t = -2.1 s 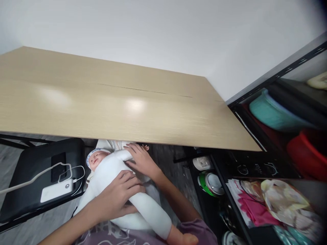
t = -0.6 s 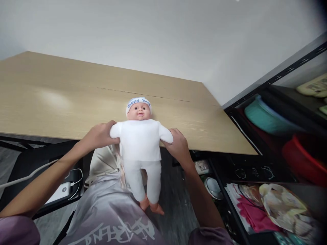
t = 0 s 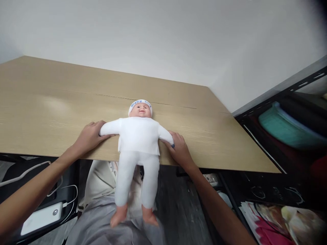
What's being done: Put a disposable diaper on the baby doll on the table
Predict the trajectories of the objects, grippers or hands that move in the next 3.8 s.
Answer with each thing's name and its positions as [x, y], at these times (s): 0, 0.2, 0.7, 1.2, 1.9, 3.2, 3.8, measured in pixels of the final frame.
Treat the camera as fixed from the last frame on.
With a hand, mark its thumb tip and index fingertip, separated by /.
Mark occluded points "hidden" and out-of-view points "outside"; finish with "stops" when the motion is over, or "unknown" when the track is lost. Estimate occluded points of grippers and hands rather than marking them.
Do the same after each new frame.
baby doll in white outfit: [139, 147] [139, 129] [139, 101] [140, 96] [137, 95] stops
white disposable diaper: [125, 177] [125, 177] [125, 177] [125, 177] [125, 177] [134, 205] [131, 185]
left hand: [114, 134]/[107, 129] [116, 119]/[108, 115] [120, 95]/[114, 90] [119, 88]/[117, 90] [117, 96]/[114, 85] [130, 207]/[128, 186] [132, 188]/[131, 173]
right hand: [163, 140]/[165, 133] [159, 124]/[161, 120] [156, 102]/[159, 98] [154, 98]/[159, 95] [167, 98]/[163, 99] [144, 199]/[145, 181] [135, 170]/[137, 156]

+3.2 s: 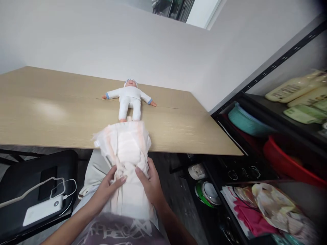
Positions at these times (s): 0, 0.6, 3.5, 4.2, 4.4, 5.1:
white disposable diaper: [128, 170] [126, 161] [131, 111] [130, 113] [131, 112] [130, 103]
left hand: [126, 174]/[124, 167] [127, 166]/[126, 159] [122, 114]/[128, 111] [124, 123]/[125, 119] [125, 120]/[124, 118] [127, 91]/[124, 98]
right hand: [136, 168]/[137, 160] [129, 152]/[130, 142] [144, 116]/[138, 113] [139, 123]/[136, 114] [137, 123]/[135, 117] [136, 94]/[134, 98]

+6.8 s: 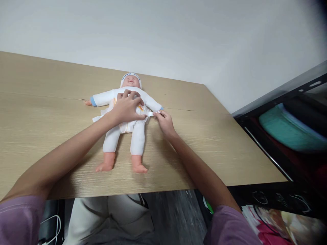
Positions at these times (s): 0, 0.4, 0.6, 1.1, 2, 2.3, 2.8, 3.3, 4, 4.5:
left hand: [145, 117]/[143, 107] [143, 117]/[143, 106] [143, 116]/[144, 103] [112, 104]/[115, 101] [102, 112]/[96, 114] [103, 120]/[92, 123] [105, 100]/[99, 103] [119, 94]/[118, 100] [112, 96]/[111, 101] [122, 134]/[115, 132]
right hand: [152, 112]/[156, 117] [139, 107]/[140, 108] [141, 119]/[138, 109] [142, 111]/[135, 106] [116, 105]/[117, 97] [116, 106]/[117, 102] [116, 106]/[116, 100] [119, 102]/[114, 93] [128, 101]/[122, 93] [132, 139]/[132, 134]

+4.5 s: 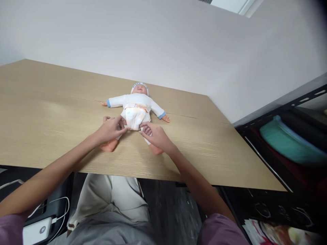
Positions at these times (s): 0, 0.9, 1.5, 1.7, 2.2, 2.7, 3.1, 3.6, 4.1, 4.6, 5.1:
baby doll in white outfit: [136, 109] [136, 109] [136, 109] [136, 109] [136, 109] [136, 109] [136, 109] [138, 110] [145, 116] [127, 240] outside
white disposable diaper: [135, 117] [137, 117] [136, 117] [136, 117] [136, 118] [137, 119] [136, 118] [137, 119] [148, 126] outside outside
left hand: [131, 128]/[125, 127] [133, 127]/[129, 128] [133, 125]/[125, 122] [132, 125]/[123, 118] [134, 124]/[129, 123] [131, 118]/[129, 123] [123, 117]/[120, 116] [124, 105]/[120, 99] [127, 107]/[120, 108] outside outside/[119, 227]
right hand: [139, 133]/[139, 130] [134, 133]/[137, 128] [137, 128]/[144, 122] [139, 127]/[147, 123] [139, 126]/[141, 129] [140, 125]/[142, 128] [149, 126]/[149, 125] [153, 110]/[157, 104] [155, 110]/[156, 106] [138, 204]/[130, 187] [139, 214]/[139, 214]

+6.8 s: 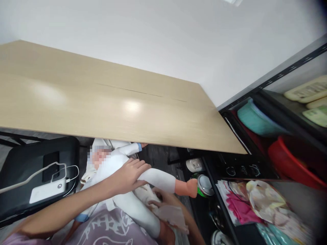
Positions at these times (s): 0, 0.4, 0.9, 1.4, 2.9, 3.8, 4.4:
baby doll in white outfit: [121, 180] [115, 183] [118, 187] [115, 188] [125, 185] [135, 114] [136, 87]
left hand: [147, 180]/[150, 172] [136, 186]/[145, 176] [143, 206]/[149, 189] [143, 210]/[146, 193] [92, 181]/[87, 169] [116, 107]/[110, 103] [123, 83]/[116, 81]

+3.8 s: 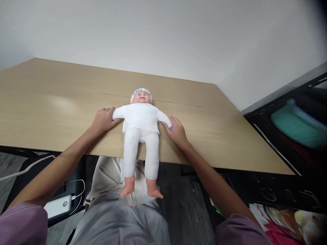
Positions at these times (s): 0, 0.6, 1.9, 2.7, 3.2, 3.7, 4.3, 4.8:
baby doll in white outfit: [142, 127] [142, 95] [142, 92] stops
white disposable diaper: hidden hidden [136, 182] [135, 182] [137, 188] [137, 178] [138, 165] [136, 160]
left hand: [121, 118]/[115, 114] [128, 91]/[121, 89] [124, 101]/[117, 89] [136, 170]/[130, 174] [131, 202]/[125, 190] unknown
right hand: [162, 122]/[163, 117] [159, 95]/[161, 92] [160, 109]/[164, 97] [141, 168]/[140, 167] [147, 199]/[150, 184] [156, 171]/[156, 165] [130, 148]/[132, 134] [130, 149]/[132, 133]

